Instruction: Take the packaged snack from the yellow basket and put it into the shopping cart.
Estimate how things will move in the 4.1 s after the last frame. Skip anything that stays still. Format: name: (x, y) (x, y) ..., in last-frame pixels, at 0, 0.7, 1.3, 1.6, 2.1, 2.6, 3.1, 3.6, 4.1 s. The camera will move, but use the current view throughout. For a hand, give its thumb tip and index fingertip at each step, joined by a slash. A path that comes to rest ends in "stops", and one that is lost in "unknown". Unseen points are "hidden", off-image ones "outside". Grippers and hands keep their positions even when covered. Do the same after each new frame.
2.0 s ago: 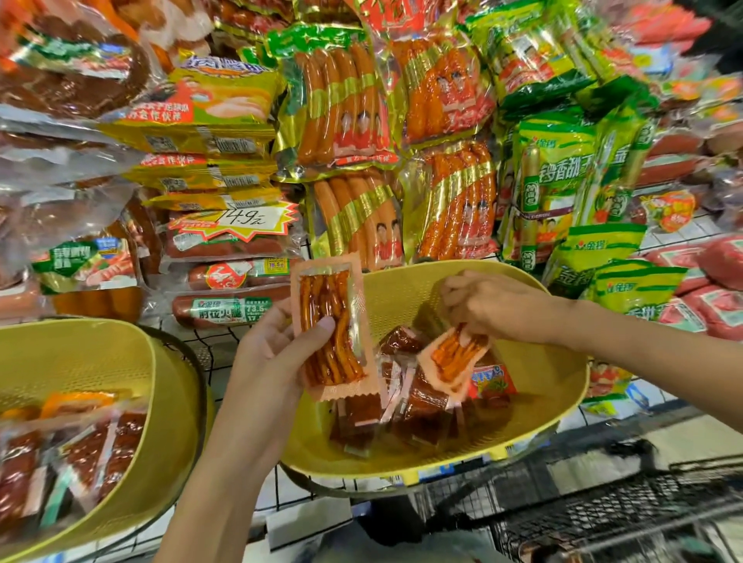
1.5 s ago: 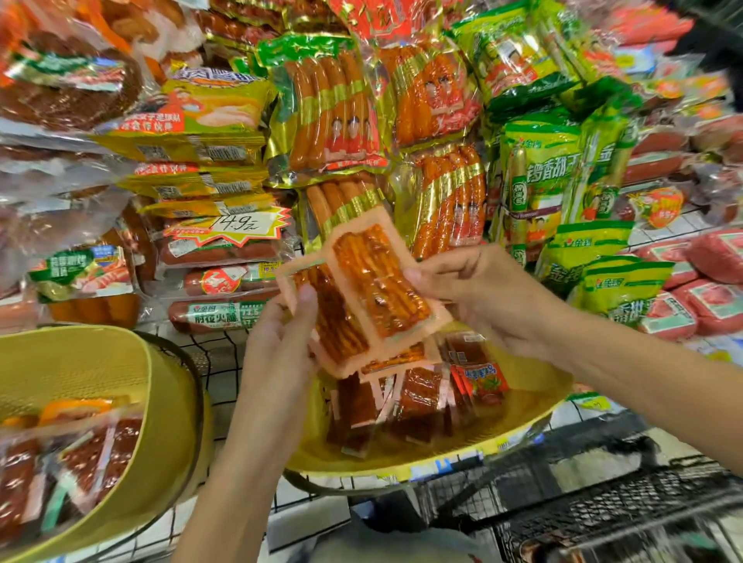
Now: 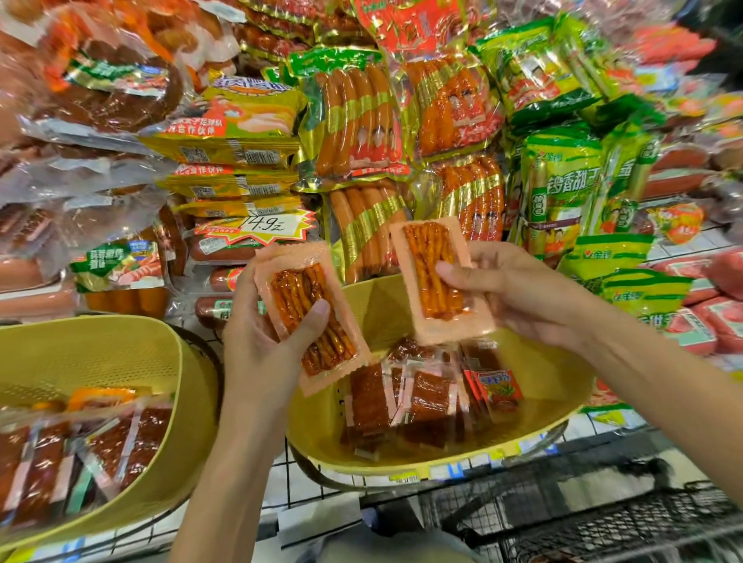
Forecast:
orange snack packet bunch: (311, 316) (344, 311) (342, 316) (339, 323) (317, 267) (304, 267) (293, 263) (242, 278) (265, 280)
red-labelled brown snack packet: (493, 378) (493, 378) (471, 346) (469, 263) (368, 301) (352, 295) (342, 295) (278, 287) (287, 295)
brown snack packet bunch: hidden hidden hidden (475, 361) (475, 361) (452, 370) (440, 264) (322, 302) (340, 311)
left hand: (327, 304)/(285, 247) (363, 312)/(343, 273) (354, 315)/(342, 275) (351, 314)/(338, 283) (342, 294)/(343, 277) (338, 298)/(337, 275) (337, 286)/(317, 259) (304, 289)/(283, 255) (326, 298)/(309, 267)

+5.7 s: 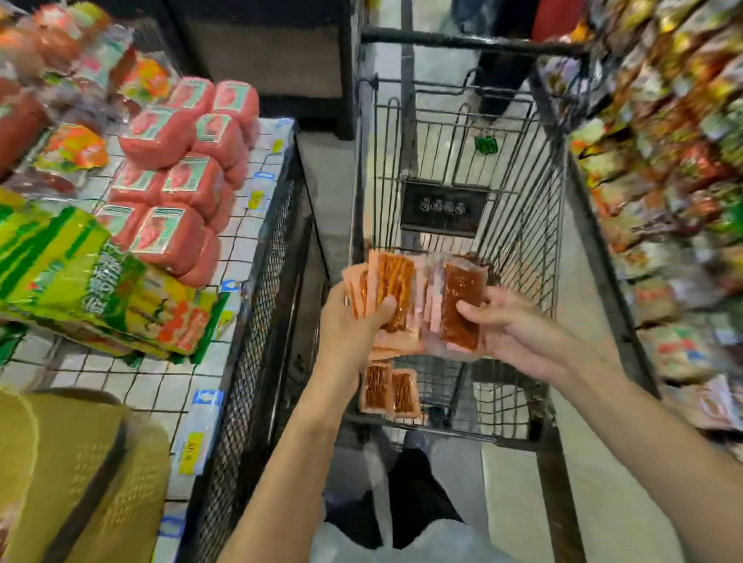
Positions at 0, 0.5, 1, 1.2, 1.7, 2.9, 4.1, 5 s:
orange snack packet bunch: (389, 300) (403, 371) (409, 384) (411, 384) (403, 386) (396, 392) (391, 389) (391, 389)
brown snack packet bunch: (460, 306) (488, 340) (484, 362) (483, 364) (478, 368) (471, 372) (480, 371) (474, 364)
left hand: (392, 304)/(379, 285) (410, 363)/(397, 356) (419, 395)/(389, 377) (412, 397)/(386, 372) (401, 391)/(389, 377) (406, 400)/(390, 362) (441, 379)/(415, 369) (375, 396)/(360, 385)
right hand: (455, 316)/(437, 294) (484, 344)/(482, 322) (481, 363)/(480, 343) (479, 367)/(477, 350) (475, 369)/(472, 353) (470, 373)/(466, 358) (478, 371)/(475, 355) (472, 365)/(466, 349)

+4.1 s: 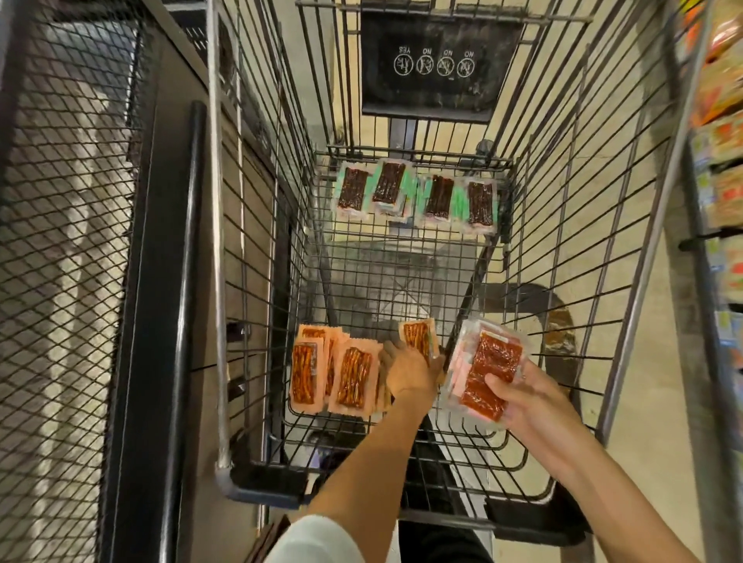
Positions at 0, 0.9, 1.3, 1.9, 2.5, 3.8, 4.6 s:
brown snack packet bunch: (488, 374) (477, 363) (475, 373) (425, 369) (418, 385) hidden hidden
left hand: (429, 357)/(393, 340) (328, 397)/(308, 376) (328, 373)/(326, 352) (244, 376)/(226, 331) (239, 368)/(231, 338) outside unknown
right hand: (484, 386)/(481, 348) (474, 379)/(466, 338) (472, 388)/(470, 346) (424, 378)/(419, 356) (420, 390)/(422, 377) outside unknown

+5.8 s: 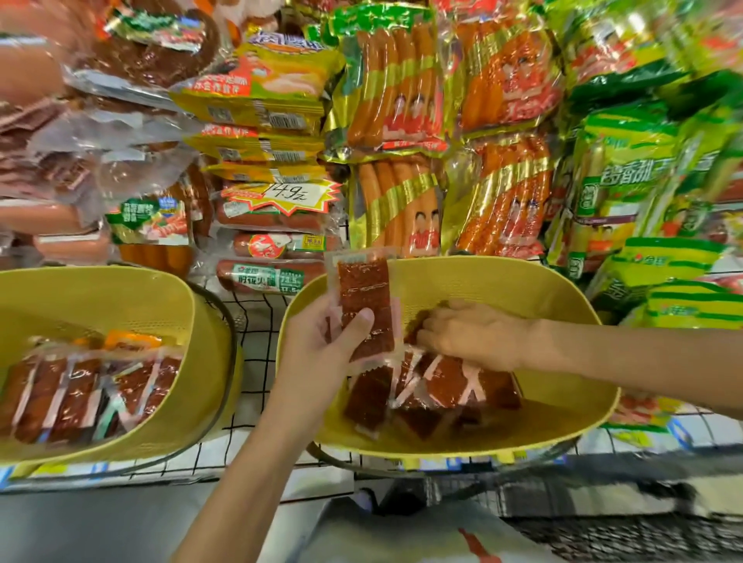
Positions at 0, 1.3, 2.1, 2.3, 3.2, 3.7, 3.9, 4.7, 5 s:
brown snack packet bunch: (366, 308) (304, 322) (264, 349) (251, 349) (304, 334) (334, 327) (303, 327) (314, 333) (351, 338)
brown snack packet: (369, 398) (369, 398) (364, 350) (363, 338) hidden hidden hidden hidden hidden
brown snack packet: hidden hidden hidden (426, 389) (413, 347) hidden hidden hidden hidden
brown snack packet: hidden hidden hidden hidden (412, 401) (412, 401) (409, 396) (375, 324) (373, 330)
left hand: (374, 311)/(381, 285) (312, 311)/(305, 285) (275, 329)/(260, 296) (260, 324)/(243, 299) (321, 314)/(296, 283) (358, 310)/(349, 290) (324, 308)/(315, 286) (337, 302)/(333, 277) (348, 300)/(366, 289)
right hand: (441, 355)/(427, 346) (442, 330)/(428, 325) unknown

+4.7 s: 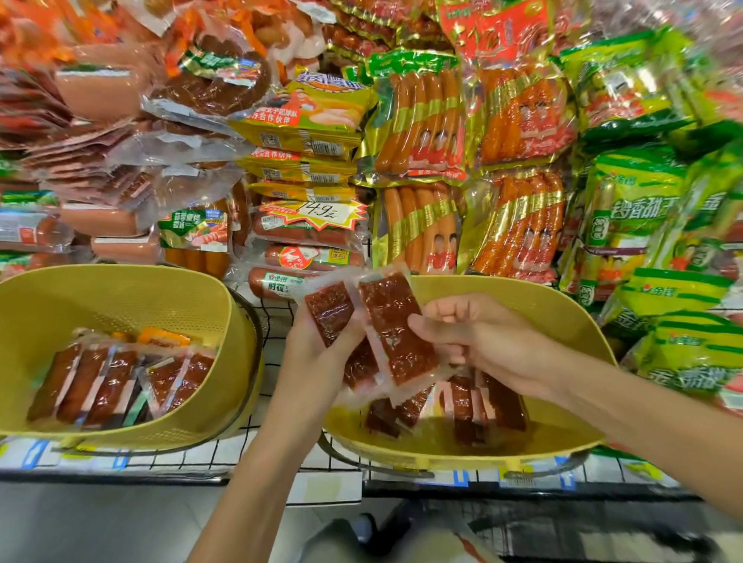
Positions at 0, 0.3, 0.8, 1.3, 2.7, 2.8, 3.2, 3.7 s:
brown snack packet bunch: (340, 334) (375, 340) (413, 339) (422, 333) outside outside outside outside
brown snack packet: (398, 326) (396, 332) (444, 341) (459, 334) outside outside outside outside
left hand: (363, 308)/(360, 286) (375, 305)/(390, 298) (428, 340)/(438, 291) (400, 325)/(433, 294) outside outside outside outside
right hand: (409, 331)/(422, 346) (389, 324)/(408, 326) (441, 309)/(385, 313) (464, 313)/(411, 305) outside outside outside outside

